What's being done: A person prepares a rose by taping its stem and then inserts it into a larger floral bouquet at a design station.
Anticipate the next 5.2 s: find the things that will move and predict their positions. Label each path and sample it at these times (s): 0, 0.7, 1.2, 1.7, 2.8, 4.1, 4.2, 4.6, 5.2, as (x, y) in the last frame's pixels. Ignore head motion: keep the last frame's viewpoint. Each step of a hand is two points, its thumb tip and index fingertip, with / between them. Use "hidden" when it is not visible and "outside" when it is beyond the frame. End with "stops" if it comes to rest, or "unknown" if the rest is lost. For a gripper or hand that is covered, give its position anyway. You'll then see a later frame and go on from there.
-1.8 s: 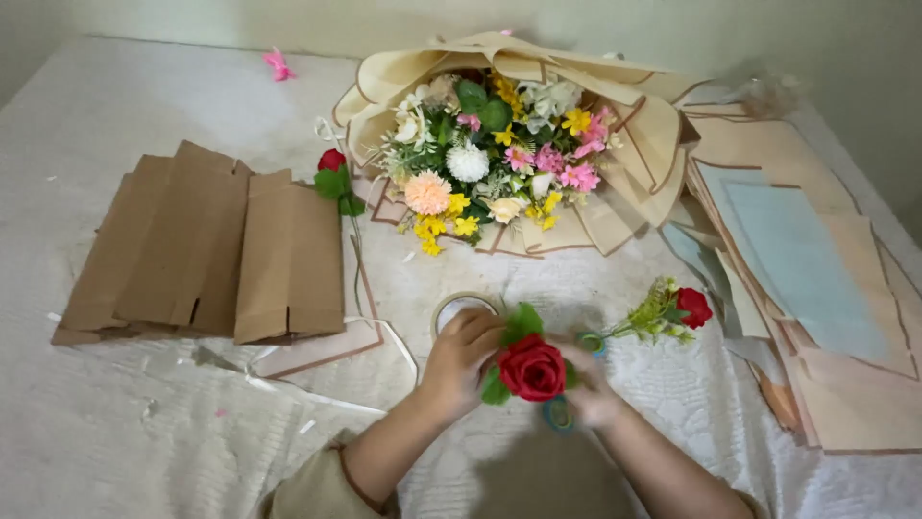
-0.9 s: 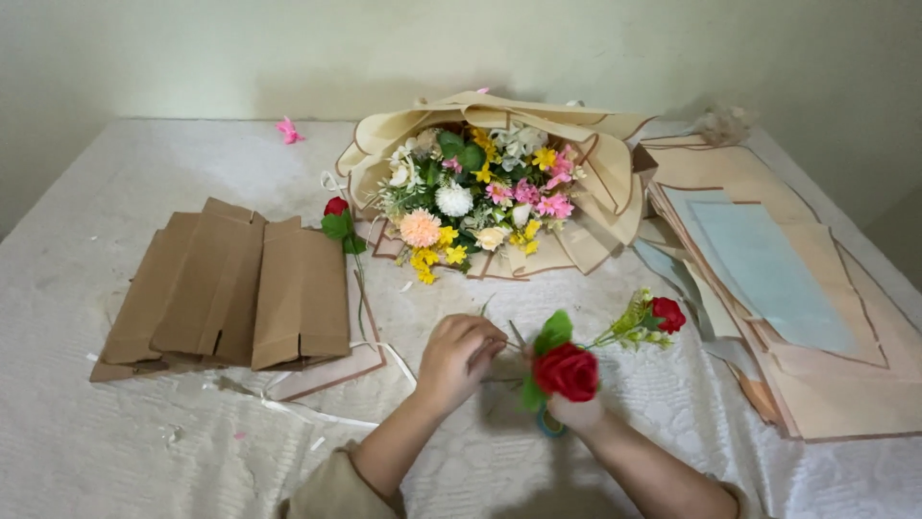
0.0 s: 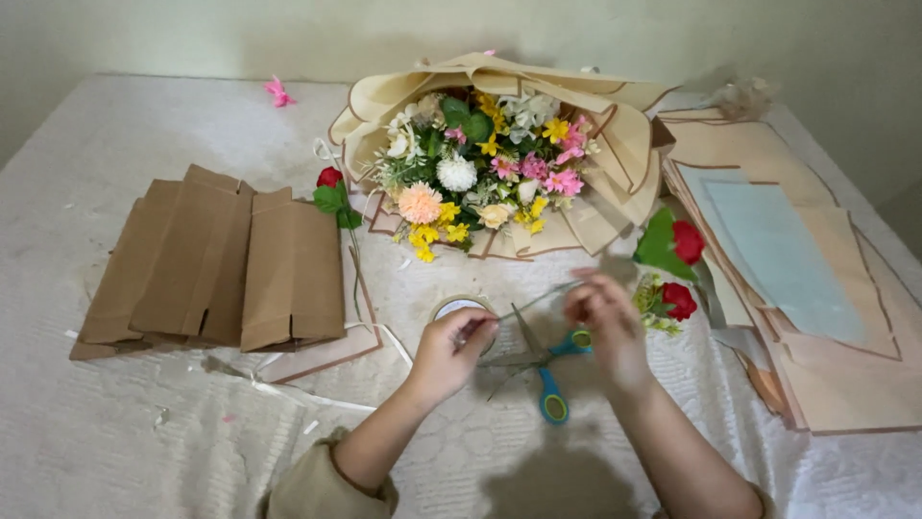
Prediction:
large red rose with green leaves and stem: (663, 248) (561, 244) (563, 249) (563, 249) (573, 247) (577, 246) stops
blue-handled scissors: (546, 366) (540, 367) (533, 345) (555, 337) (526, 336) (515, 340) (521, 330) (526, 334) (509, 332)
left hand: (494, 326)/(498, 320) (500, 339)/(506, 323) (474, 320)/(483, 338) (473, 321)/(487, 329) (480, 323)/(493, 329) (487, 326)/(499, 325) (492, 331)/(500, 328) (495, 335)/(501, 334) (487, 335)/(500, 333)
right hand: (588, 301)/(585, 295) (550, 405)/(532, 360) (556, 393)/(550, 364) (573, 396)/(562, 350) (548, 423)/(541, 370) (548, 393)/(534, 359) (551, 379)/(535, 357) (530, 389)/(539, 348) (525, 396)/(520, 382)

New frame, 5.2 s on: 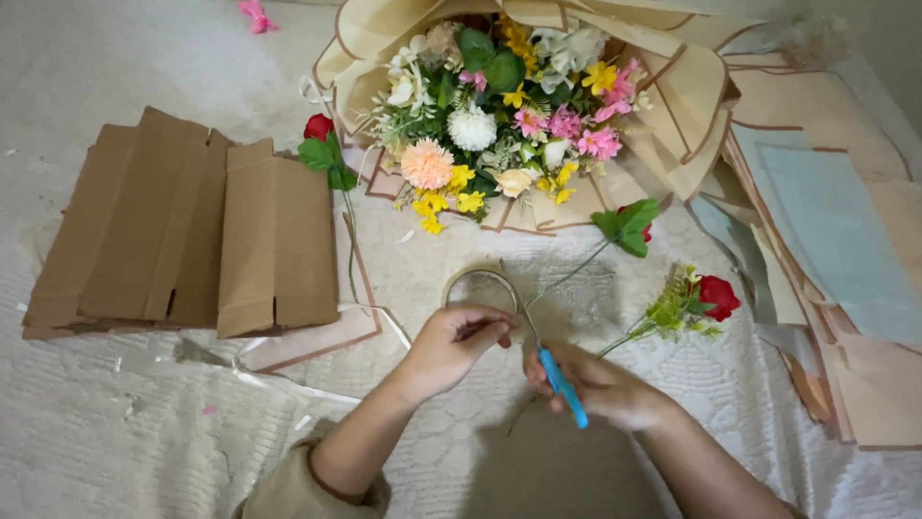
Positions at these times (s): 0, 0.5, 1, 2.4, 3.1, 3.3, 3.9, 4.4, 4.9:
large red rose with green leaves and stem: (622, 231) (626, 244) (635, 248) (719, 258) (776, 315) (769, 362) (708, 193) (765, 292) (577, 345)
blue-handled scissors: (547, 360) (542, 373) (547, 376) (562, 391) stops
left hand: (504, 327)/(519, 325) (498, 336)/(513, 339) (487, 325)/(501, 325) (528, 365)/(528, 377) (526, 363)/(514, 375) (525, 360)/(516, 370) (524, 355)/(526, 364) (529, 353)/(527, 352) (529, 356)/(529, 326)
right hand: (548, 407)/(542, 387) (534, 423)/(547, 400) (538, 429)/(552, 395) (542, 356)/(542, 377) (534, 352)/(549, 377) (535, 350)/(541, 364) (558, 348)/(559, 333) (538, 344)/(541, 340) (579, 334)/(576, 305)

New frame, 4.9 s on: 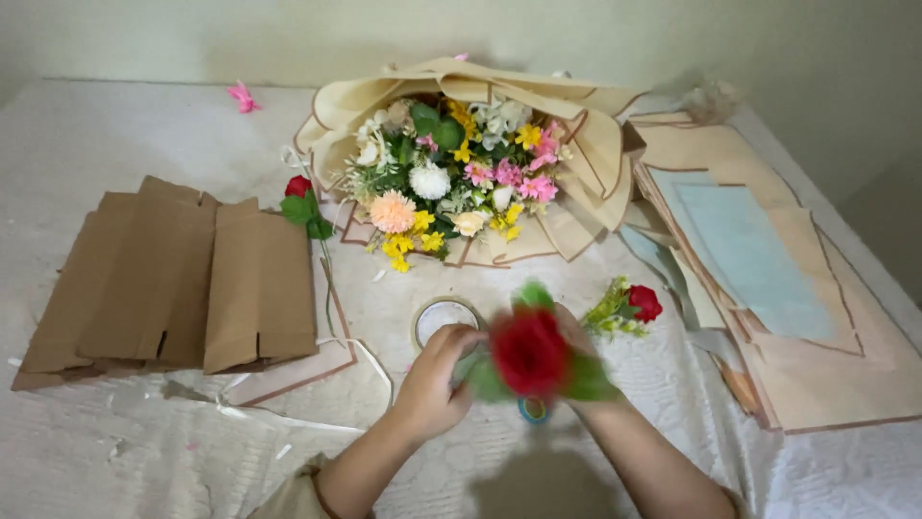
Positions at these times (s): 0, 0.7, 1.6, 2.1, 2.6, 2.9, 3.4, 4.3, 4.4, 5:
large red rose with green leaves and stem: (529, 353) (407, 366) (455, 370) (402, 318) (392, 343) (414, 359) (392, 300) (429, 381) (436, 386) (437, 383)
left hand: (486, 363)/(484, 337) (480, 348)/(489, 341) (490, 379)/(482, 360) (474, 337)/(483, 336) (469, 335)/(484, 331) (488, 345)/(491, 333) (450, 325)/(468, 332) (487, 353)/(488, 347) stops
right hand: (532, 347)/(527, 320) (512, 352)/(500, 335) (501, 366)/(489, 360) (499, 362)/(486, 351) (507, 349)/(494, 343) (508, 340)/(497, 335) (507, 358)/(500, 358) (510, 339)/(503, 331) (506, 342)/(499, 334) (499, 361)/(484, 351)

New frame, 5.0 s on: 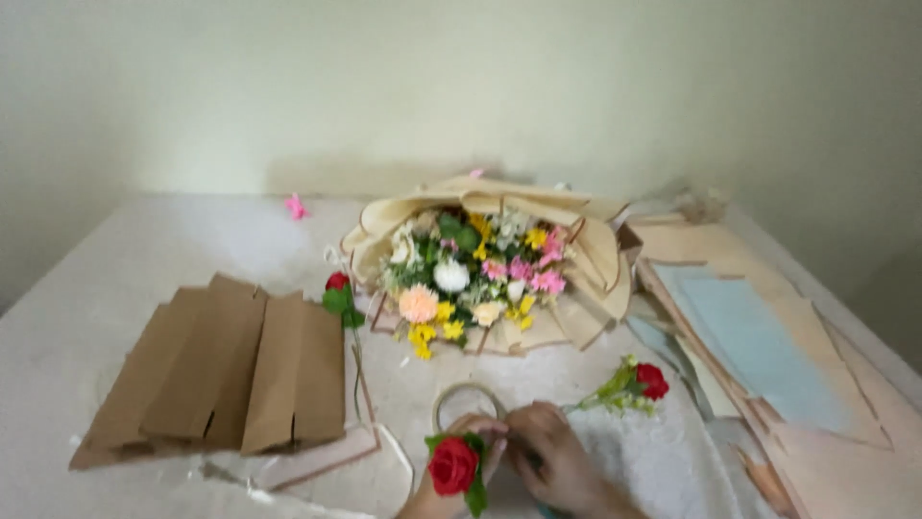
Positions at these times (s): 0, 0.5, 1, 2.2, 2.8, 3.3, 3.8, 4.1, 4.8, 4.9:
large red rose with green leaves and stem: (457, 466) (452, 450) (488, 457) (446, 373) (485, 430) (516, 430) (525, 496) (507, 439) (487, 385) (482, 380)
left hand: (503, 438)/(505, 431) (504, 433)/(503, 431) (498, 441)/(506, 423) (483, 379)/(481, 368) (487, 413)/(482, 393) (471, 418)/(475, 380) outside/(518, 464) (518, 473)/(504, 413) (449, 324)/(456, 308) (445, 313)/(455, 298)
right hand: (515, 443)/(501, 432) (510, 433)/(504, 424) (525, 415)/(519, 409) (490, 390)/(486, 369) (500, 438)/(508, 382) (539, 430)/(528, 401) outside/(533, 484) (529, 460)/(514, 426) (506, 390)/(488, 369) (498, 384)/(483, 363)

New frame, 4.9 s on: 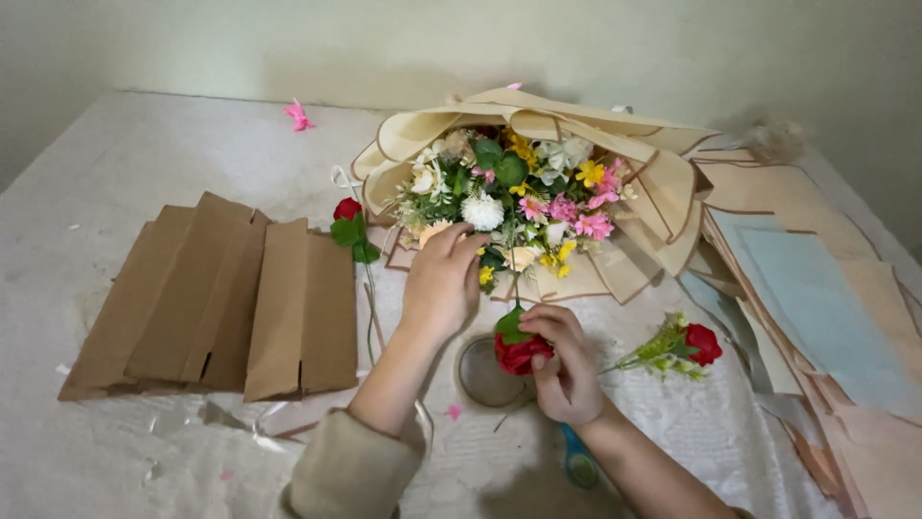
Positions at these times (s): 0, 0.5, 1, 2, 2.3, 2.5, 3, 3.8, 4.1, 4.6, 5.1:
large red rose with green leaves and stem: (520, 342) (465, 288) (463, 249) (488, 230) (512, 204) (526, 206) (503, 225) (509, 222) (508, 220) (508, 226) (500, 231)
left hand: (474, 255)/(487, 238) (487, 236)/(489, 197) (489, 236)/(486, 206) (488, 232)/(480, 205) (484, 234)/(481, 207) (488, 233)/(482, 205) (479, 235)/(481, 208) (478, 230)/(479, 210) (478, 230)/(479, 213) (475, 226)/(472, 188) (480, 239)/(473, 202)
right hand: (540, 348)/(521, 321) (468, 292)/(468, 267) (458, 249)/(467, 236) (498, 234)/(486, 211) (518, 218)/(512, 202) (530, 218)/(521, 205) (509, 228)/(504, 210) (509, 226)/(506, 206) (511, 225)/(504, 205) (516, 230)/(505, 205) (512, 236)/(495, 209)

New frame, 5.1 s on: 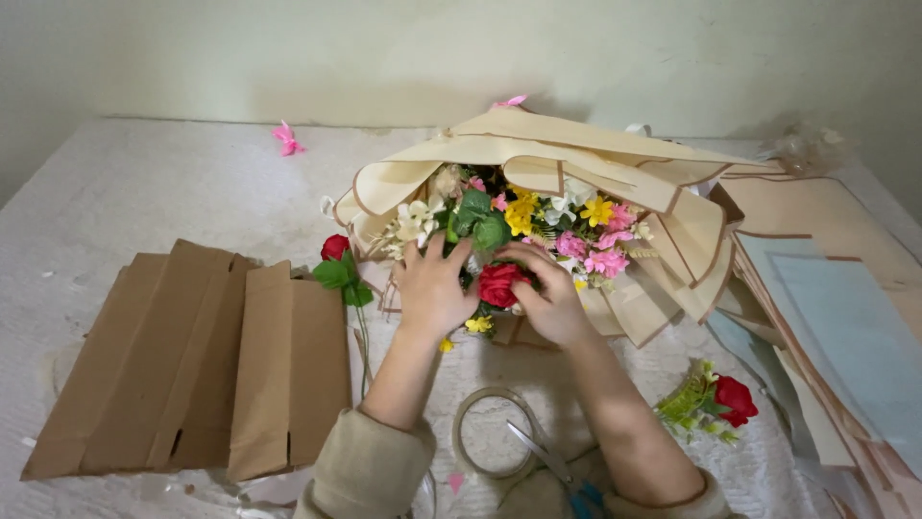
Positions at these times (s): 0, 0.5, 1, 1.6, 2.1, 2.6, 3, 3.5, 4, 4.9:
large red rose with green leaves and stem: (501, 284) (532, 256) (501, 265) (526, 253) (552, 251) (483, 272) (493, 273) stops
left hand: (481, 282)/(472, 241) (477, 276)/(474, 253) (472, 281)/(469, 256) (477, 273)/(470, 257) (479, 273)/(474, 254) (468, 276)/(465, 250) (431, 268)/(441, 243) (491, 289)/(494, 283) (486, 304)/(492, 282) (490, 457)/(488, 418)
right hand: (516, 281)/(496, 253) (538, 255)/(525, 253) (505, 256)/(507, 238) (538, 254)/(527, 239) (563, 255)/(550, 241) (495, 270)/(494, 236) (564, 260)/(560, 228) (592, 292)/(571, 280) (550, 428)/(536, 419) (538, 460)/(557, 460)

